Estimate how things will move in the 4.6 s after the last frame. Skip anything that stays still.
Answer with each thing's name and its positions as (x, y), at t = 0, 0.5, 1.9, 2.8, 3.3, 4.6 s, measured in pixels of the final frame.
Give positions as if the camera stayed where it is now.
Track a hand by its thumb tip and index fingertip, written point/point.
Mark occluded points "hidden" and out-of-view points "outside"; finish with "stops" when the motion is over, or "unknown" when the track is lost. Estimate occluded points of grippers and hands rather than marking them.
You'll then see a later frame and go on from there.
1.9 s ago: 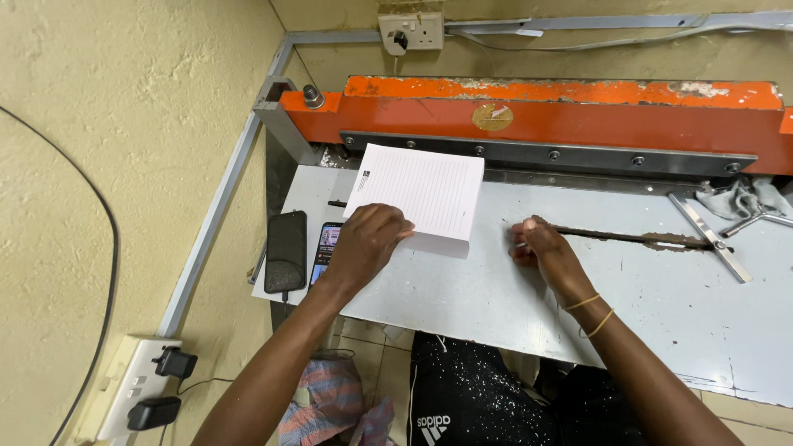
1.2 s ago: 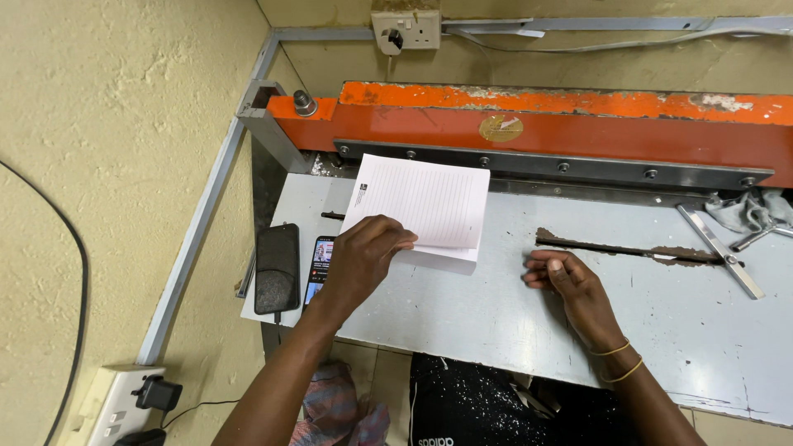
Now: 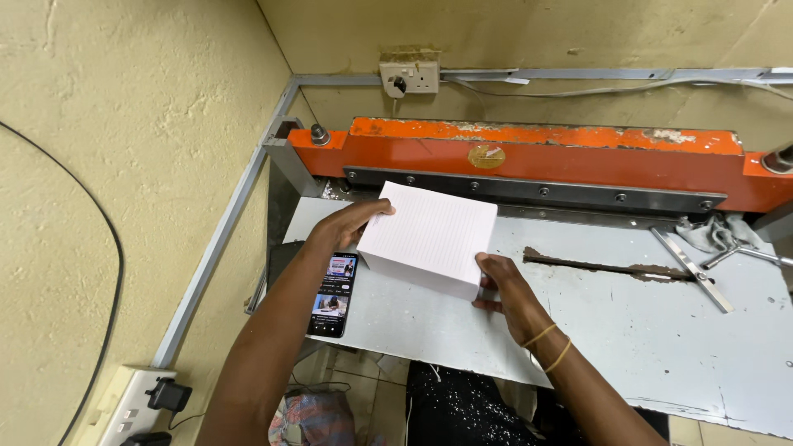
thick stack of lined paper: (429, 233) (514, 368) outside (529, 389) (432, 235) (411, 221)
left hand: (400, 211)/(390, 216) (471, 322)/(473, 320) (445, 412)/(436, 402) (420, 351)/(435, 366) (374, 243)/(382, 245) (378, 227)/(381, 210)
right hand: (481, 256)/(483, 264) (587, 419)/(568, 408) (669, 445)/(664, 426) (629, 390)/(623, 406) (469, 237)/(472, 239) (483, 215)/(486, 239)

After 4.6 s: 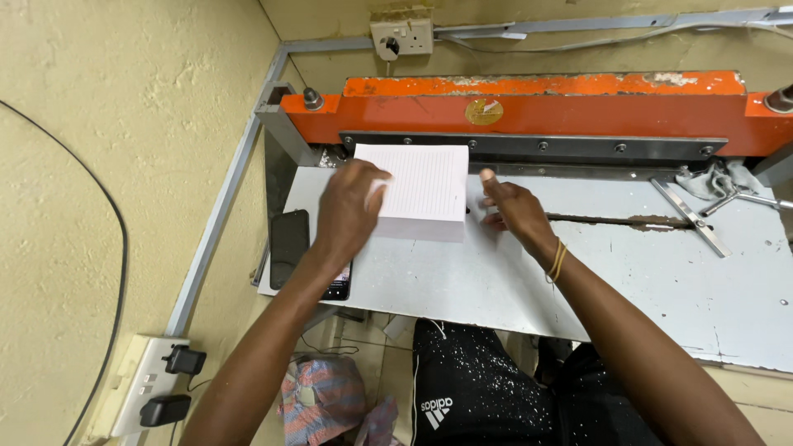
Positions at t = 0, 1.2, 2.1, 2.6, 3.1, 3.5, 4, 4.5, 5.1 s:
thin bundle of lined sheets: hidden (419, 205) (581, 278) (575, 293) (581, 269) (596, 201) (595, 189) stops
left hand: (379, 189)/(381, 172) (416, 237)/(418, 236) (526, 264)/(529, 263) (533, 285)/(527, 271) (538, 260)/(526, 249) (537, 209)/(530, 210) (543, 197)/(530, 188) (547, 194)/(533, 182) (545, 197)/(545, 188)
right hand: (483, 172)/(487, 197) (475, 192)/(459, 211) (621, 302)/(622, 291) (603, 311)/(598, 307) (629, 309)/(619, 301) (650, 231)/(644, 225) (647, 210)/(644, 208) stops

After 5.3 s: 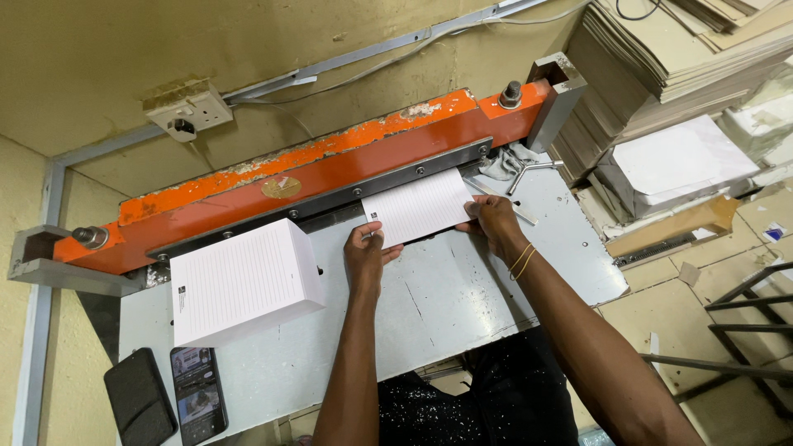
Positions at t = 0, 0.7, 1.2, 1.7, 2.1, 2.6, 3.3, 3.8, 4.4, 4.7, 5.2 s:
thin bundle of lined sheets: (418, 208) (437, 270) (577, 271) (545, 276) (553, 280) stops
thin bundle of lined sheets: hidden hidden hidden hidden (238, 275) (398, 354) (436, 316) (419, 235) (418, 207) stops
left hand: (378, 235)/(379, 225) (379, 303)/(382, 289) (262, 327)/(256, 317) (250, 316)/(249, 309) (238, 318)/(243, 317) (316, 369)/(338, 344) (381, 332)/(379, 321) (377, 239)/(364, 237) (374, 238)/(366, 229) (377, 236)/(368, 226) (377, 238)/(379, 227)
right hand: (466, 205)/(463, 204) (491, 273)/(489, 267) (625, 306)/(630, 290) (515, 346)/(519, 316) (353, 281)/(344, 295) (427, 334)/(433, 333) (465, 318)/(461, 310) (469, 257)/(466, 249) (464, 213)/(463, 213) stops

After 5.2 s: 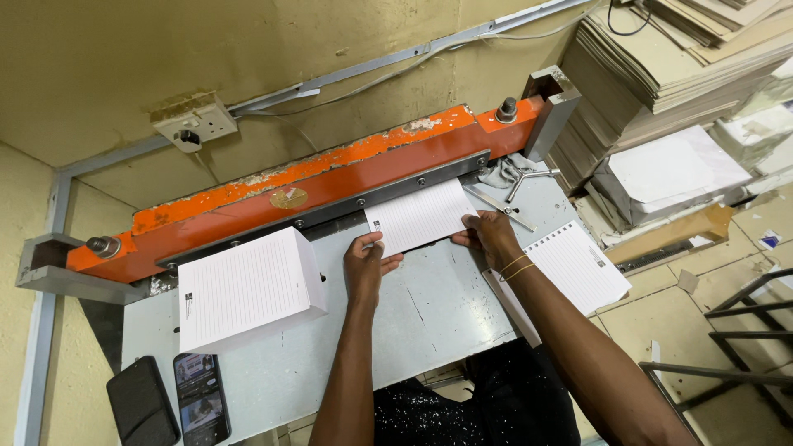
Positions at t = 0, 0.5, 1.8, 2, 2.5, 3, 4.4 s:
thin bundle of lined sheets: (421, 217) (521, 238) (566, 279) stops
thin bundle of lined sheets: hidden hidden (377, 352) (416, 318) (427, 320) (422, 229) (420, 218)
left hand: (378, 246)/(380, 236) (340, 311)/(341, 298) (291, 366)/(313, 345) (354, 343)/(364, 330) (385, 326)/(377, 316) (379, 239)/(373, 241) (376, 244)/(374, 233)
right hand: (465, 218)/(461, 219) (553, 250)/(563, 261) (408, 332)/(412, 333) (457, 320)/(450, 303) (464, 320)/(460, 316) (469, 247)/(465, 243) (463, 219)/(460, 221)

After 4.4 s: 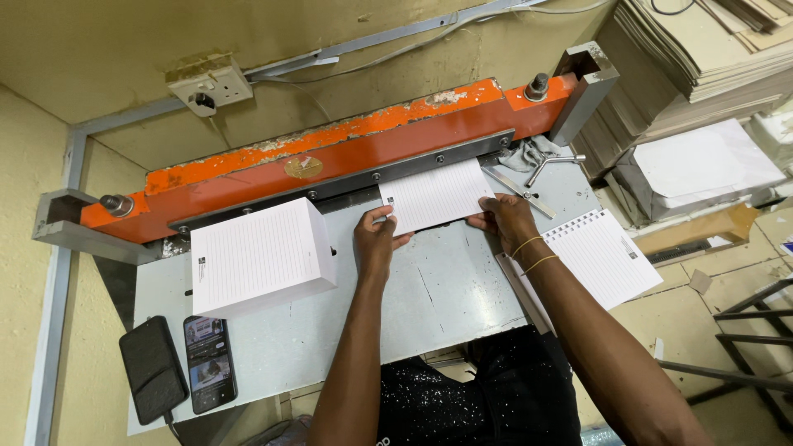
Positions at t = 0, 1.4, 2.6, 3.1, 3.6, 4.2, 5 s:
thin bundle of lined sheets: (436, 197) (592, 265) stops
thin bundle of lined sheets: hidden (247, 251) (438, 305) (435, 234) (433, 198) (436, 194) (436, 192)
left hand: (391, 220)/(389, 209) (261, 282)/(262, 282) (381, 319)/(381, 310) (394, 231)/(382, 228) (387, 225)/(378, 217) (390, 219)/(380, 206) (392, 218)/(394, 209)
right hand: (481, 200)/(478, 202) (329, 234)/(320, 262) (467, 307)/(466, 299) (489, 263)/(482, 259) (476, 211)/(477, 210) (480, 202)/(480, 203) (481, 198)/(480, 199)

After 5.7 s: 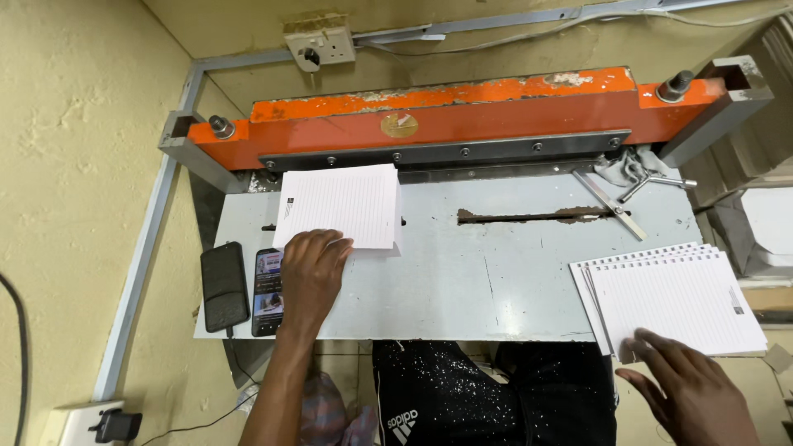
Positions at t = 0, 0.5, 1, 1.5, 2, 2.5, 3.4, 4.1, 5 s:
thin bundle of lined sheets: hidden hidden (333, 207) (362, 244) (469, 257) (504, 290) (508, 270) (517, 194) (518, 190)
left hand: (351, 250)/(348, 242) (352, 243)/(348, 238) (336, 236)/(340, 236) (345, 288)/(363, 285) (346, 245)/(369, 259) (450, 288)/(453, 267) (466, 259)/(460, 250) (468, 210)/(457, 200) (471, 202)/(459, 185)
right hand: (624, 377)/(634, 345) (567, 341)/(562, 312) (433, 241)/(415, 253) (406, 239)/(402, 229) (518, 265)/(508, 244) (544, 301)/(542, 283) (557, 298)/(550, 292) (559, 214)/(561, 214) (564, 204)/(560, 206)

